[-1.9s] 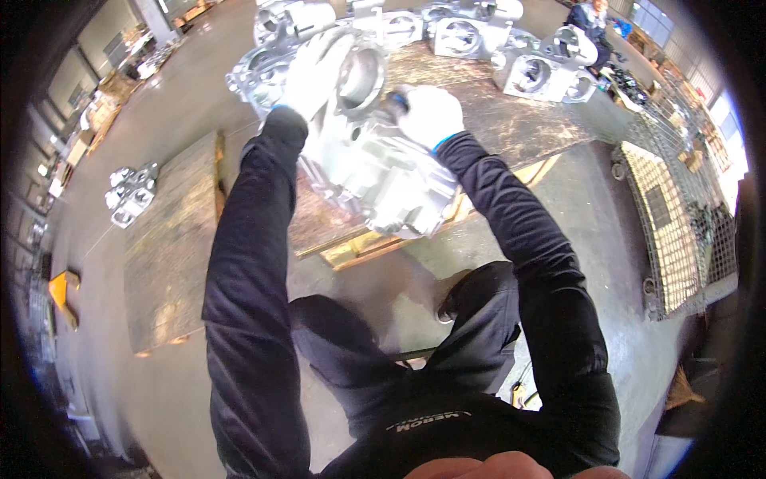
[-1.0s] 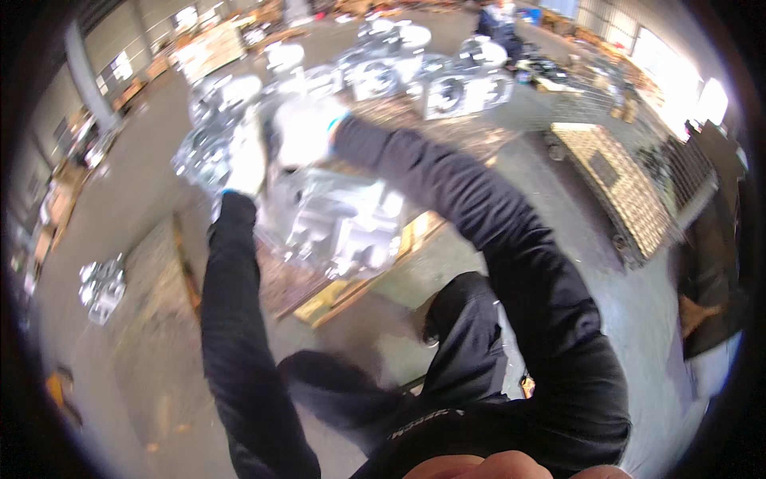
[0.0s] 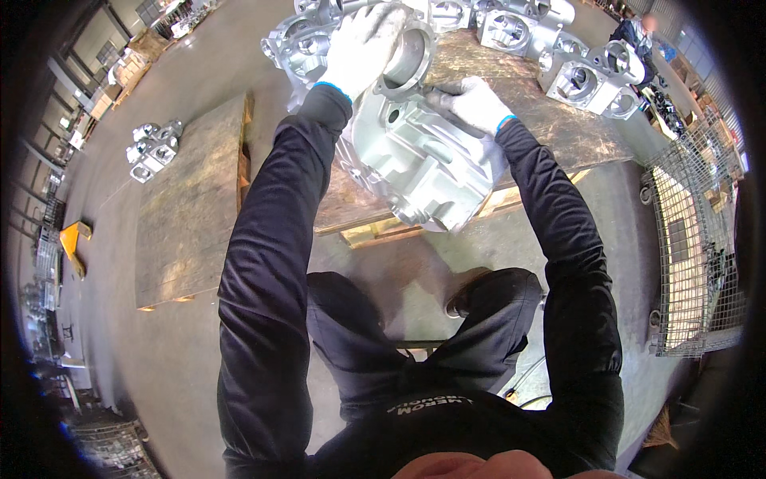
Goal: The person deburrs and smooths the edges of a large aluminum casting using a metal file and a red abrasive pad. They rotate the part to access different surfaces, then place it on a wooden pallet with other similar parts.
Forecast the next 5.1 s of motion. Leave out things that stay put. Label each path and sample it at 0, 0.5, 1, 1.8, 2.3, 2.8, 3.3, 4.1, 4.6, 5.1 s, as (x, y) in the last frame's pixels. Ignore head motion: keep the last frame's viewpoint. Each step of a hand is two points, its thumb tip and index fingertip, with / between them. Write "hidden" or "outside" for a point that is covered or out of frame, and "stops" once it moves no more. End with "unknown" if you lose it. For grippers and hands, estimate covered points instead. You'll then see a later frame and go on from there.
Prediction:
large aluminum casting: (405, 135) (405, 135) (406, 136) (397, 130) (388, 141) (380, 164) (376, 166) (384, 166) (377, 156) (377, 146)
blue-handled deburring file: (443, 91) (439, 93) (458, 108) (523, 176) (479, 211) (478, 216) (465, 202) (463, 214) (462, 220) (449, 198)
left hand: (396, 34)/(395, 11) (398, 62)/(382, 55) (378, 70)/(368, 67) (369, 66)/(364, 59) (366, 68)/(362, 56) (429, 148)/(432, 122) (439, 170)/(431, 157) (439, 170)/(433, 150) (439, 161)/(432, 146) (436, 165)/(430, 151)
right hand: (431, 98)/(431, 90) (440, 101)/(428, 86) (458, 112)/(435, 96) (526, 156)/(518, 152) (495, 188)/(482, 180) (466, 219)/(470, 198) (461, 202)/(460, 185) (446, 215)/(440, 198) (460, 220)/(461, 208) (456, 203)/(446, 181)

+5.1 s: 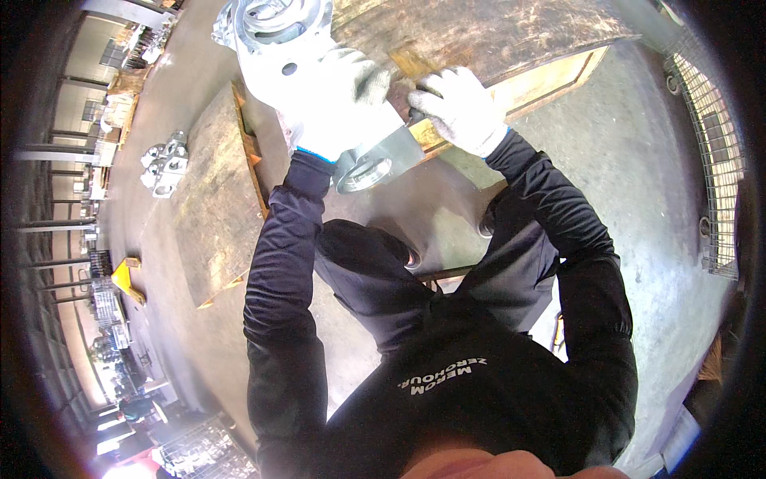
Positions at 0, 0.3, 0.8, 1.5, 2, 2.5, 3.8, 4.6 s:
large aluminum casting: (311, 86) (312, 85) (313, 90) (324, 95) (326, 90) (322, 94) (321, 111) (324, 93)
blue-handled deburring file: (418, 111) (413, 118) (410, 134) (407, 151) (395, 146) hidden (428, 214) (445, 176)
left hand: (382, 81)/(372, 69) (385, 82)/(374, 72) (372, 80)/(367, 66) (389, 129)/(376, 135) (398, 134)/(385, 133) (399, 135)/(382, 134) (407, 122)/(374, 122) (409, 84)/(380, 92)
right hand: (430, 114)/(406, 94) (421, 117)/(402, 99) (446, 158)/(441, 152) (401, 157)/(404, 147) (390, 151)/(392, 139) (380, 157)/(391, 129) (413, 214)/(420, 202) (423, 169)/(426, 161)

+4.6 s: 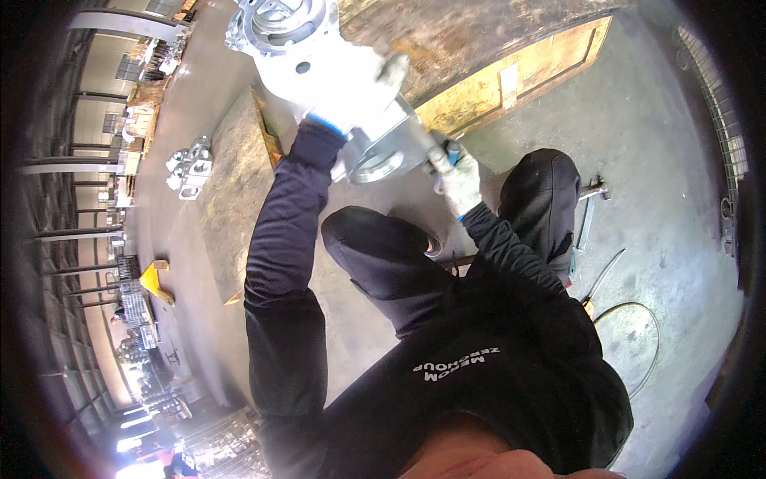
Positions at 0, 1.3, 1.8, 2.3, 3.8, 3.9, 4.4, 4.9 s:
large aluminum casting: (326, 81) (366, 41) stops
blue-handled deburring file: (451, 154) (473, 106) (456, 127) (468, 127) (485, 101) (480, 103) (472, 102) (471, 111)
left hand: (402, 66)/(378, 77) (440, 29)/(422, 13) (447, 26)/(426, 12) (449, 22)/(427, 12) (446, 20)/(423, 22) (443, 27)/(422, 22) (442, 29)/(420, 20) (449, 24)/(427, 17)
right hand: (429, 148)/(432, 141) (462, 105)/(470, 96) (446, 131)/(451, 123) (464, 135)/(474, 125) (477, 101)/(485, 99) (471, 102)/(478, 99) (464, 101)/(472, 94) (467, 109)/(474, 93)

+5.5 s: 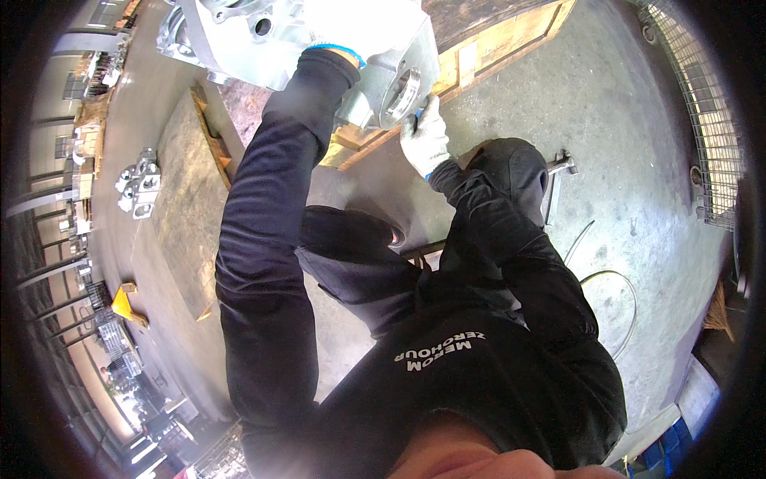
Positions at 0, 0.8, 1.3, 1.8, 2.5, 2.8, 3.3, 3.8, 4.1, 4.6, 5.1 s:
large aluminum casting: (302, 36) (303, 26) (315, 25) (294, 45) (295, 37) stops
blue-handled deburring file: (419, 116) (430, 96) (554, 71) hidden hidden hidden hidden hidden hidden hidden hidden
red abrasive pad: hidden hidden hidden (528, 251) hidden hidden hidden hidden hidden (597, 236) (515, 146)
left hand: outside outside outside outside (256, 114)/(224, 59) (153, 230)/(117, 194) (179, 255)/(138, 228) (193, 337)/(63, 305) unknown
right hand: (407, 114)/(421, 99) (421, 110)/(433, 95) (540, 82)/(553, 81) (518, 260)/(528, 254) (515, 249)/(520, 249) (501, 197)/(505, 192) (449, 128)/(453, 120) (473, 170)/(475, 162) (509, 222)/(512, 216) (607, 257)/(630, 262) (568, 137)/(564, 109)

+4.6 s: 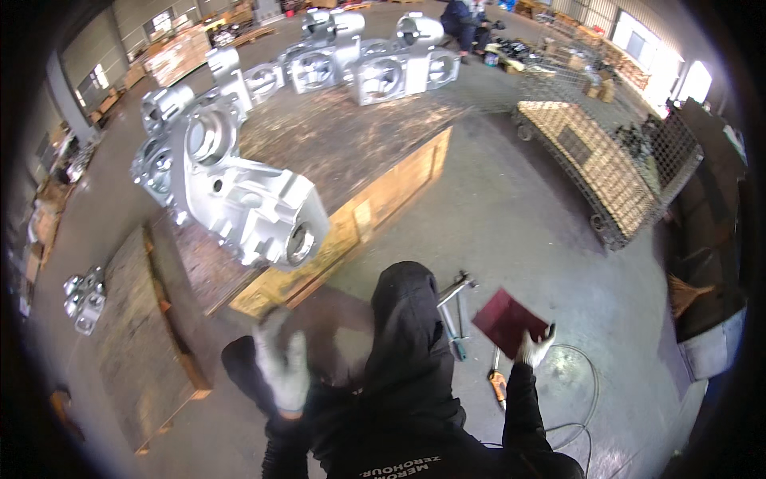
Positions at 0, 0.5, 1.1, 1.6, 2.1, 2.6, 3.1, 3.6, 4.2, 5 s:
red abrasive pad: (509, 322) (392, 267) (334, 301) (332, 287) (344, 248) (324, 247) (323, 248) (333, 246) (337, 232) (237, 149)
left hand: (297, 334)/(278, 311) (318, 301)/(340, 290) (328, 314)/(332, 303) (334, 302)/(338, 295) (286, 273)/(271, 257) (311, 178)/(305, 173) (316, 174)/(307, 173) (317, 168)/(308, 172) (319, 170)/(308, 172) (207, 109)/(207, 102)
right hand: (525, 333)/(550, 324) (425, 244)/(423, 228) (336, 306)/(339, 299) (334, 300)/(329, 284) (353, 263)/(345, 237) (330, 260)/(308, 242) (330, 260)/(311, 248) (329, 240)/(325, 247) (346, 242)/(324, 236) (260, 157)/(236, 144)

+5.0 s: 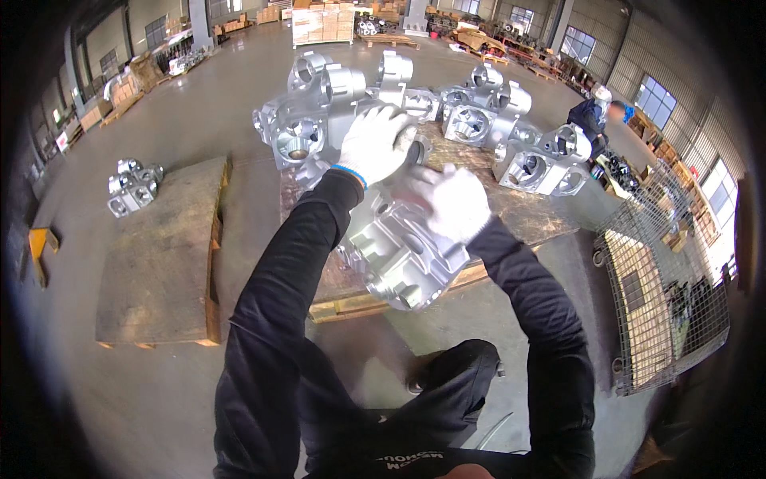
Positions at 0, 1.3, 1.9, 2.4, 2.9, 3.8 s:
large aluminum casting: (389, 222) (383, 224) (396, 221) (395, 220) (387, 223) (373, 207)
red abrasive pad: (415, 186) (418, 167) (421, 185) (435, 207) (486, 253) (331, 299)
left hand: (411, 133)/(409, 122) (398, 135)/(395, 114) (402, 137)/(405, 117) (405, 130)/(405, 116) (409, 134)/(404, 119) (420, 148)/(405, 118)
right hand: (434, 206)/(417, 181) (418, 155)/(406, 149) (432, 197)/(414, 179) (442, 211)/(437, 209) (483, 264)/(480, 249) (330, 316)/(338, 286)

